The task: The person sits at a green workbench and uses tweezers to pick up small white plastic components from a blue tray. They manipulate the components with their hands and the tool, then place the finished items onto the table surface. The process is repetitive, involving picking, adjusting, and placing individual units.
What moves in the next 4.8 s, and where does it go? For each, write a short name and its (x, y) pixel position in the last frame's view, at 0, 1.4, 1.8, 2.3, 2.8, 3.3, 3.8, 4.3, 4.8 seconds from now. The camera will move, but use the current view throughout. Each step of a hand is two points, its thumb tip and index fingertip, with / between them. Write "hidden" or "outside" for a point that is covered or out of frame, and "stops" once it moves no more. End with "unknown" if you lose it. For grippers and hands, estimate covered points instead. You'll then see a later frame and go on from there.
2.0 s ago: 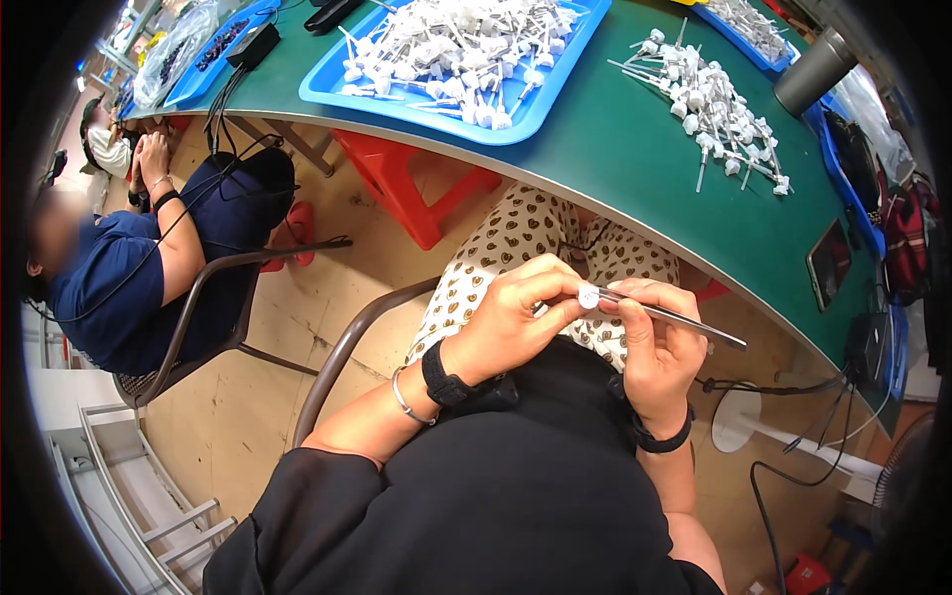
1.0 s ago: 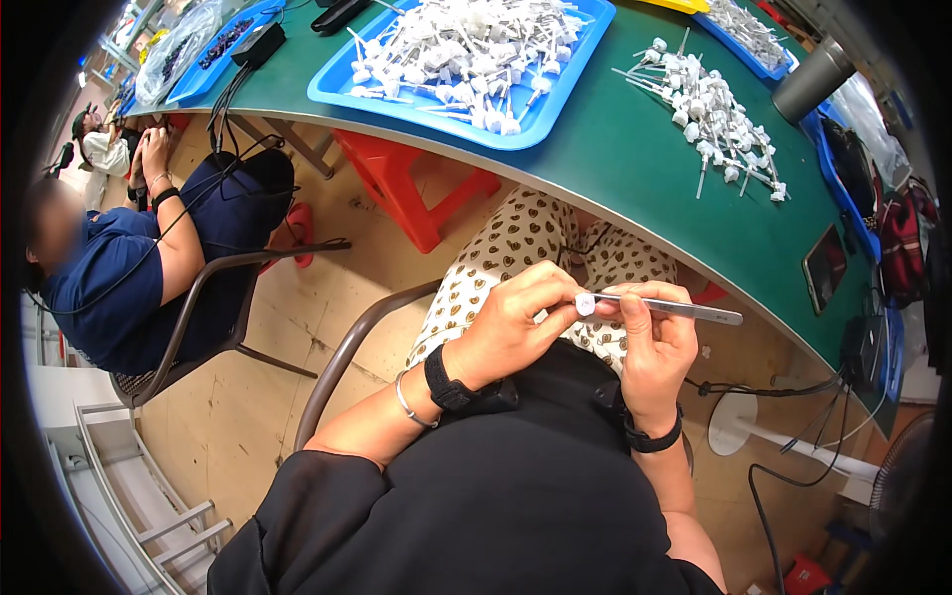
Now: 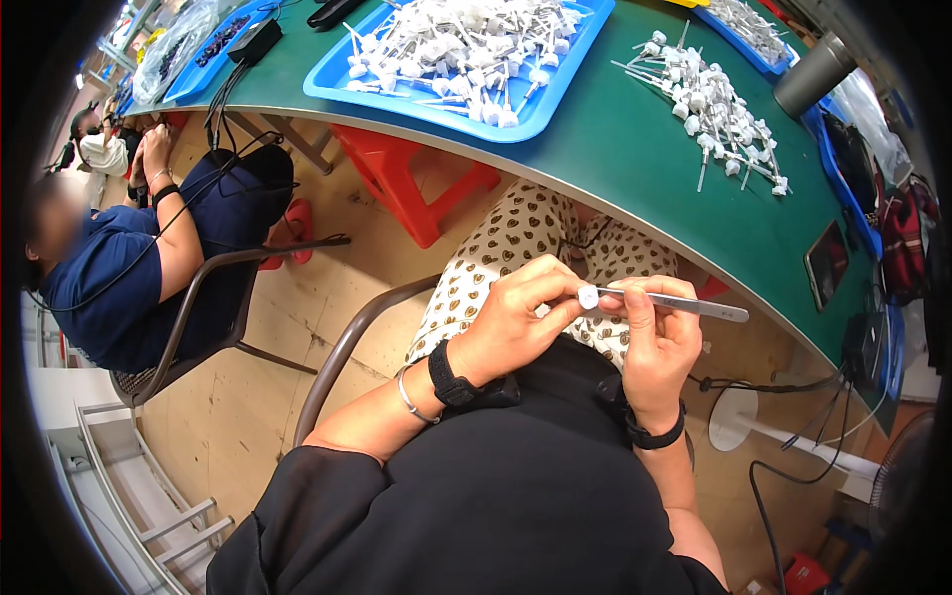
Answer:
metal tweezers: (674, 302) (671, 304) (670, 305) (652, 323) (675, 306) (674, 307) (666, 312) (663, 316) (679, 312)
right hand: (630, 292)/(633, 284) (625, 294)/(629, 284) (622, 294)/(626, 287) (600, 305)/(609, 300) (639, 296)/(645, 280) (635, 297)/(639, 281) (621, 301)/(627, 290) (612, 298)/(619, 291) (632, 296)/(642, 283)

